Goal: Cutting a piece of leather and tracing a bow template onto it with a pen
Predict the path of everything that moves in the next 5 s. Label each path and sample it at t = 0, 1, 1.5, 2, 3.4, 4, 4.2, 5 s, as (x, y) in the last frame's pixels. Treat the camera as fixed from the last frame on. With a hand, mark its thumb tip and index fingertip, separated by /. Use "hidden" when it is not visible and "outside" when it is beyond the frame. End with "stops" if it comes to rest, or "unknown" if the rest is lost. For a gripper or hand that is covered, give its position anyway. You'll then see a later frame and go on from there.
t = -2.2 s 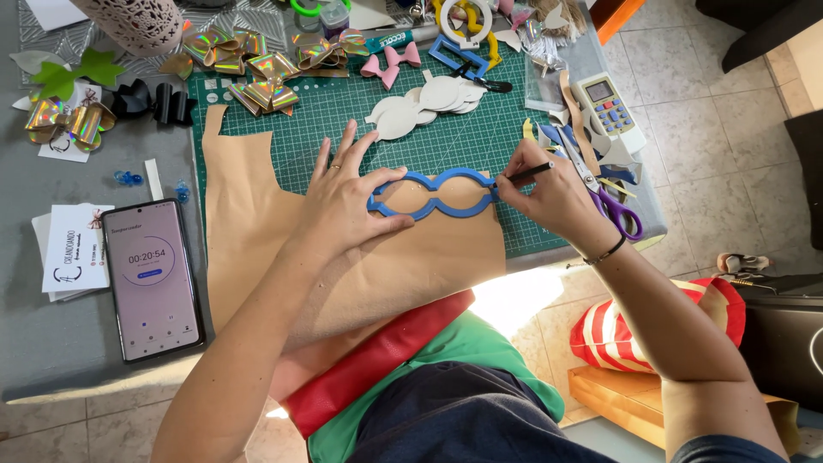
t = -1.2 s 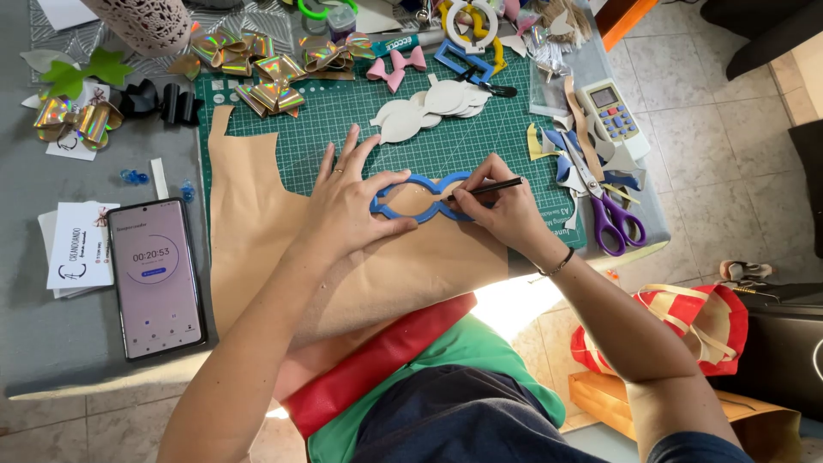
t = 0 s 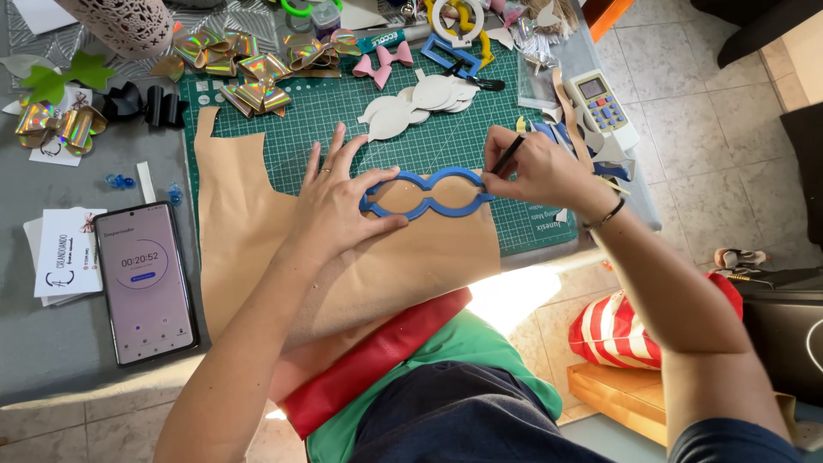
blue plastic bow template: (427, 193) (427, 195) (480, 144) (437, 234) (434, 231) (434, 232) (434, 231) (425, 230)
black pen: (505, 157) (495, 192) (544, 162) (501, 233) (506, 234) (505, 235) (504, 234) (458, 215)
left hand: (413, 225)/(395, 172) (413, 226)/(397, 173) (409, 230)/(373, 188) (395, 246)/(367, 197) (405, 257)/(384, 216) (414, 256)/(386, 216) (419, 258)/(391, 212) (420, 263)/(400, 208)
right hand: (483, 182)/(492, 168) (460, 174)/(447, 161) (494, 178)/(508, 120) (457, 265)/(472, 199) (461, 263)/(476, 194) (461, 260)/(474, 195) (461, 258)/(472, 196) (449, 196)/(433, 215)

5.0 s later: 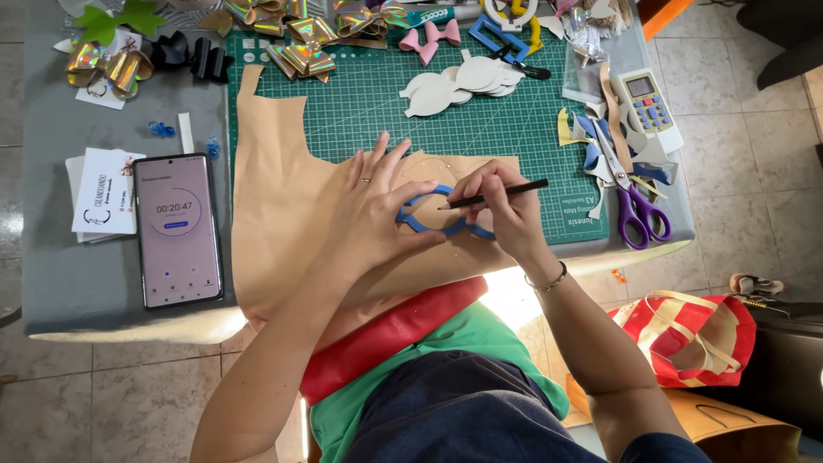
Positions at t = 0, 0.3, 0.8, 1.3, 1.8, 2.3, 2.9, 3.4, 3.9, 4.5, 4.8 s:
black pen: (495, 195) (457, 195) (444, 207) (446, 204) (464, 199) (478, 173) (486, 172) (495, 164) (459, 189) (469, 192) (493, 208)
right hand: (489, 175)/(468, 194) (423, 209)/(438, 198) (415, 209)/(435, 204) (414, 210)/(431, 206) (431, 212)/(448, 205) (453, 201)/(465, 191) (460, 197)/(474, 186) (464, 194)/(477, 186) (431, 200)/(446, 191) (444, 197)/(458, 191) (464, 205)/(480, 203)

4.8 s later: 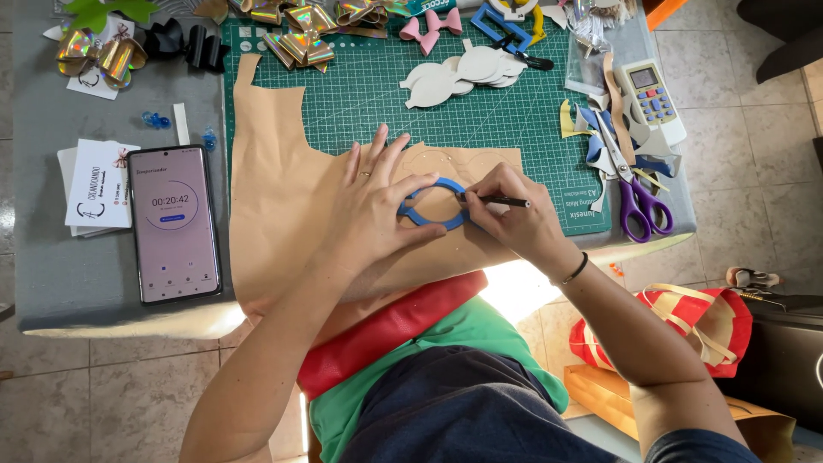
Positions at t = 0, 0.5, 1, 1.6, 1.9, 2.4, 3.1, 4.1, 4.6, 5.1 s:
blue plastic bow template: (465, 205) (466, 204) (467, 204) (469, 204) (468, 204) (468, 203) (467, 203) (467, 203) (466, 203) (474, 163)
black pen: (495, 199) (512, 205) (525, 188) (561, 201) (572, 206) (531, 206) (548, 192) (565, 177) (579, 180) (566, 192)
left hand: (450, 236)/(435, 178) (450, 236)/(435, 177) (451, 236)/(435, 177) (451, 234)/(434, 177) (452, 235)/(434, 177) (454, 234)/(435, 177) (450, 233)/(432, 176) (449, 233)/(432, 175) (449, 234)/(432, 176) (449, 245)/(405, 133)
right hand: (466, 197)/(482, 195) (481, 199)/(497, 202) (496, 186)/(513, 187) (528, 194)/(546, 199) (539, 199)/(555, 202) (499, 204)/(515, 202) (516, 209)/(530, 200) (534, 197)/(550, 185) (544, 182)/(537, 174) (530, 185)/(539, 162)

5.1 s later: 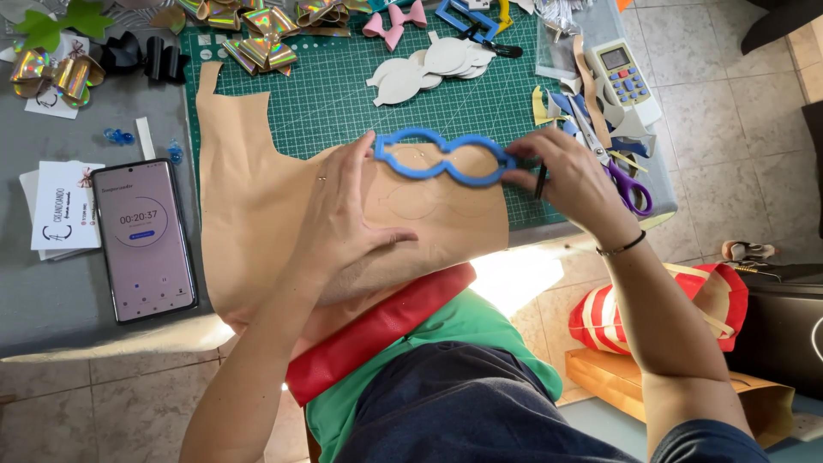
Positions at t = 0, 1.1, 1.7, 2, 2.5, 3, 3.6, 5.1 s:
blue plastic bow template: (446, 157) (317, 184) (353, 175) (363, 179) (357, 171) (349, 166) (354, 174) (366, 178)
black pen: (540, 180) (465, 191) (538, 160) (497, 168) (459, 158) (452, 155) (457, 163) (470, 170)
red leather sheet with tan backing: (348, 242) (338, 240) (388, 232) (383, 230) (369, 229) stops
left hand: (424, 242)/(369, 132) (311, 222)/(260, 167) (361, 219)/(286, 166) (373, 224)/(301, 165) (351, 219)/(284, 153) (349, 213)/(279, 149) (339, 204)/(288, 157) (339, 202)/(303, 163)
right hand: (503, 176)/(512, 151) (439, 166)/(433, 137) (514, 139)/(540, 152) (459, 161)/(465, 124) (417, 171)/(420, 146) (412, 170)/(410, 141) (413, 184)/(416, 155) (427, 189)/(432, 162)

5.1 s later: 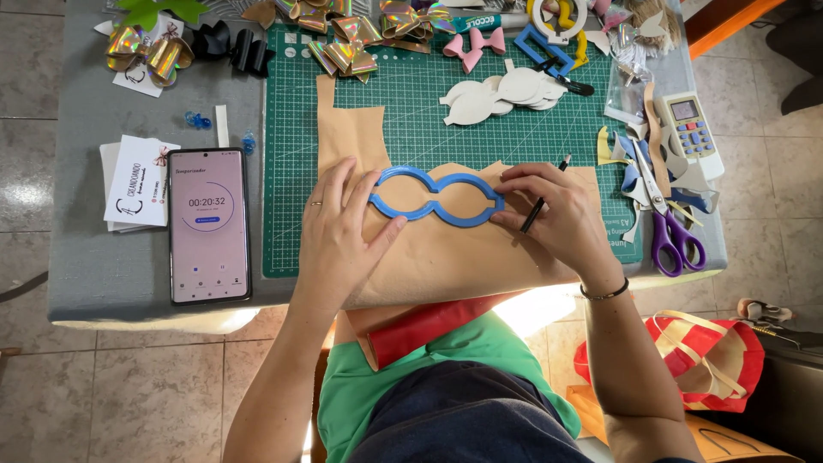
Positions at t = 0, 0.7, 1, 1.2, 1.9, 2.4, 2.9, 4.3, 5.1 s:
blue plastic bow template: (435, 197) (430, 190) (426, 189) (425, 190) (419, 195) (414, 200) (448, 174) (611, 100) (572, 104)
black pen: (540, 203) (535, 197) (525, 191) (526, 188) (517, 197) (515, 211) (543, 216) (686, 185) (653, 167)
red leather sheet with tan backing: (436, 250) (436, 250) (436, 250) (436, 250) (436, 250) (440, 251) (430, 266) (429, 238) (438, 233)
left hand: (406, 217)/(378, 173) (403, 217)/(371, 175) (404, 219)/(365, 178) (401, 226)/(370, 204) (349, 315)/(317, 324) (405, 326)/(373, 304) (336, 353)/(331, 350) (302, 139)/(291, 144) (293, 146)/(285, 137)
right hand: (492, 216)/(501, 190) (488, 202)/(493, 178) (483, 197)/(485, 171) (483, 197)/(485, 171) (479, 202)/(478, 172) (482, 206)/(478, 177) (514, 200)/(518, 170) (675, 147)/(697, 127) (635, 130)/(655, 101)

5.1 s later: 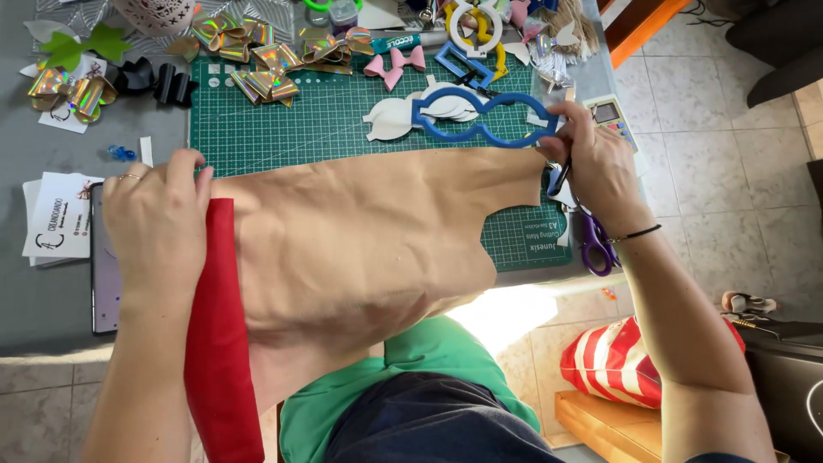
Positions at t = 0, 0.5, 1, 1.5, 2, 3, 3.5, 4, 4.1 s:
blue plastic bow template: (482, 117) (450, 195) (474, 181) stops
black pen: (563, 174) (541, 197) (569, 177) (567, 177) (569, 179) (572, 180) (571, 179) (569, 182) (570, 175)
red leather sheet with tan backing: (354, 251) (340, 267) stops
left hand: (207, 175)/(194, 167) (235, 169)/(257, 166) (430, 204)/(417, 165) (431, 202)/(419, 166) (430, 203)/(420, 171) (453, 210)/(439, 162) stops
right hand: (542, 139)/(557, 111) (505, 202)/(502, 171) (526, 189)/(529, 164) (527, 186)/(527, 161) (528, 190)/(529, 168) (529, 194)/(532, 171) (530, 195)/(532, 171) (529, 194)/(532, 170) (530, 173)/(533, 159)

